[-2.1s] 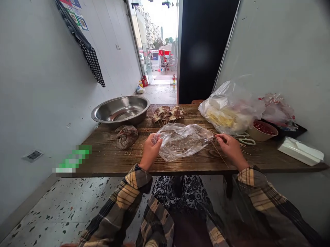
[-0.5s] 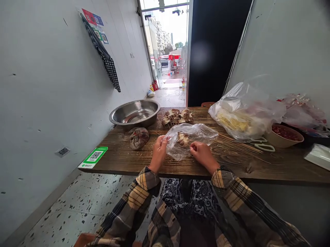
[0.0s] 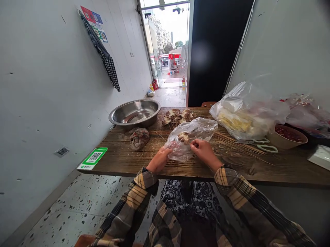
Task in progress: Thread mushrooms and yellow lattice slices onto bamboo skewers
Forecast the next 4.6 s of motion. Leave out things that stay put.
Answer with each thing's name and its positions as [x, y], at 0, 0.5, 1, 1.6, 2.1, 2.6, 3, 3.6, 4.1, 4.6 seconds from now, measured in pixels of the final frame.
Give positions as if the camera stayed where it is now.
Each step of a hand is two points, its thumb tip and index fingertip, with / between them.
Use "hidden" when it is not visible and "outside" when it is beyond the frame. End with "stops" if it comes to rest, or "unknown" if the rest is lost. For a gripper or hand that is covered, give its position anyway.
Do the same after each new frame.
small clear plastic bag: [190, 138] [191, 148] [193, 147] [189, 151] [195, 150] [198, 150] [209, 150] [201, 154] stops
single mushroom skewer: [185, 139] [187, 148] [186, 152] [192, 151] [192, 151] [192, 151] [192, 151] [192, 151] hidden hidden
bunch of mushroom skewers: hidden hidden hidden hidden hidden hidden hidden hidden [180, 114] [170, 113]
left hand: [175, 150]/[179, 144] [167, 139]/[170, 138] [181, 142]/[178, 141] [180, 142]/[176, 139] [180, 137]/[177, 136] [192, 137]/[191, 136] [198, 130]/[199, 131] [178, 126]/[175, 122] [177, 128]/[177, 125] [176, 127]/[176, 125]
right hand: [192, 146]/[191, 149] [197, 156]/[195, 158] [193, 156]/[191, 158] [209, 138]/[207, 135] [221, 147]/[217, 137] [195, 147]/[185, 145] [205, 142]/[201, 138] [184, 118]/[183, 119] [178, 121]/[180, 123] [172, 118]/[175, 120]

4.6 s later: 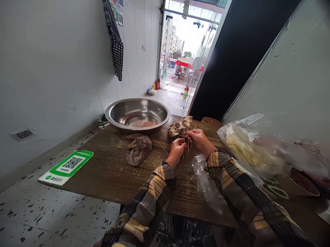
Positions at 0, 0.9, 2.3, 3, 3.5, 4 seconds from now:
small clear plastic bag: [207, 183] [207, 183] [215, 174] [221, 174] stops
bunch of mushroom skewers: [183, 126] [182, 126] [234, 179] [221, 173] [221, 175] [217, 174]
left hand: [187, 144]/[187, 141] [186, 141]/[186, 139] [215, 150]/[213, 153] [230, 148]/[228, 148] [232, 152]/[228, 152] [232, 154]/[227, 157]
right hand: [185, 132]/[187, 135] [181, 132]/[186, 136] [236, 194]/[233, 201] [223, 186]/[223, 194] [223, 188]/[221, 186] [216, 182]/[213, 181]

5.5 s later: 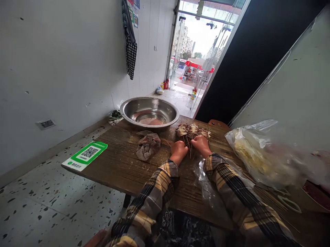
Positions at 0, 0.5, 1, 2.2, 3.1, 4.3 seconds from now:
small clear plastic bag: [207, 184] [207, 184] [207, 184] [207, 184] [213, 171] [209, 173]
bunch of mushroom skewers: [190, 130] [186, 128] [186, 129] [290, 169] [241, 164] [231, 168]
left hand: [186, 148]/[186, 149] [185, 144]/[186, 146] [187, 146]/[189, 149] [226, 157]/[219, 149] [236, 145]/[232, 149] [233, 150]/[232, 149]
right hand: [193, 141]/[192, 144] [190, 137]/[189, 141] [187, 141]/[187, 144] [294, 202]/[279, 202] [248, 184]/[241, 186] [241, 179]/[235, 174]

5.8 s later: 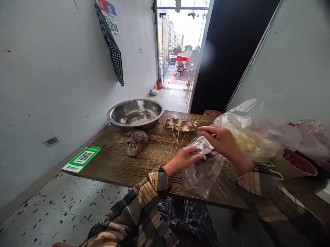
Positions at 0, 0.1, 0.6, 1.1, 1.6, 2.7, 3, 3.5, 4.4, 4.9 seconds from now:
small clear plastic bag: [202, 168] [198, 165] [198, 165] [198, 165] [198, 165] [198, 165] [198, 165] [202, 158] [205, 162] [200, 161]
bunch of mushroom skewers: hidden hidden [179, 124] [177, 125] [174, 124] [202, 96] [228, 130] [212, 161] [197, 160] [196, 161]
left hand: [201, 156]/[202, 152] [187, 142]/[189, 144] [175, 139]/[175, 140] [176, 140]/[176, 140] [173, 140]/[176, 139] [173, 136]/[173, 137] [183, 139]/[181, 138] [187, 145]/[185, 146] [190, 152]/[192, 140] [190, 149]/[188, 151]
right hand: [204, 132]/[199, 130] [194, 132]/[190, 132] [180, 135]/[181, 137] [180, 133]/[180, 138] [176, 132]/[177, 135] [208, 124]/[209, 128] [247, 169]/[248, 174] [241, 196]/[239, 203] [206, 175]/[206, 179] [207, 169]/[202, 167]

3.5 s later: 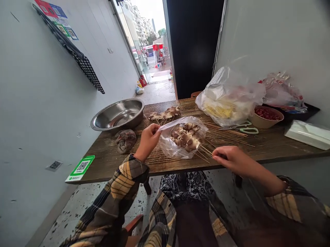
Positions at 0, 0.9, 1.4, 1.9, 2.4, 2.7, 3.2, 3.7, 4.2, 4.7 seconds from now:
small clear plastic bag: [183, 137] [181, 139] [178, 140] [176, 144] [173, 147] stops
bunch of mushroom skewers: [187, 137] [177, 140] [173, 140] [167, 142] hidden hidden hidden hidden hidden hidden
bunch of mushroom skewers: hidden hidden hidden hidden [169, 113] [169, 112] [173, 106] [172, 112] stops
left hand: [162, 129]/[162, 132] [163, 134]/[162, 123] [162, 132]/[163, 134] [155, 132]/[159, 135] [159, 121]/[161, 122] [162, 124]/[162, 125] stops
right hand: [213, 156]/[214, 161] [186, 149]/[189, 153] [182, 144]/[181, 144] [177, 127]/[173, 128] [168, 122]/[172, 124] [169, 123]/[171, 126] [172, 115]/[173, 119] [174, 121]/[174, 123] [172, 122]/[174, 124] unknown

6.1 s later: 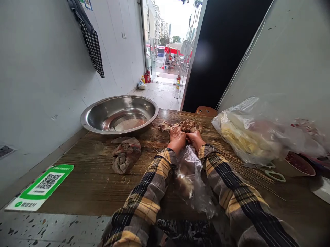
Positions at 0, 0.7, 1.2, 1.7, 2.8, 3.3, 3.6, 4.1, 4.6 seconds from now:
small clear plastic bag: [193, 180] [193, 180] [199, 175] [198, 173] [204, 173] [203, 173] [195, 172] [198, 176] [198, 176]
bunch of mushroom skewers: [192, 126] [221, 112] [243, 138] [258, 153] [222, 160] [208, 163] [197, 161] [210, 163] hidden
left hand: [185, 138]/[185, 137] [184, 131]/[184, 127] [211, 170]/[204, 156] [198, 146]/[196, 149] [201, 137]/[200, 141] [201, 138]/[200, 139] [197, 140]/[196, 139] [169, 138]/[170, 140] [180, 144]/[181, 145]
right hand: [185, 131]/[185, 132] [208, 123]/[209, 126] [261, 159]/[259, 166] [280, 177]/[269, 179] unknown

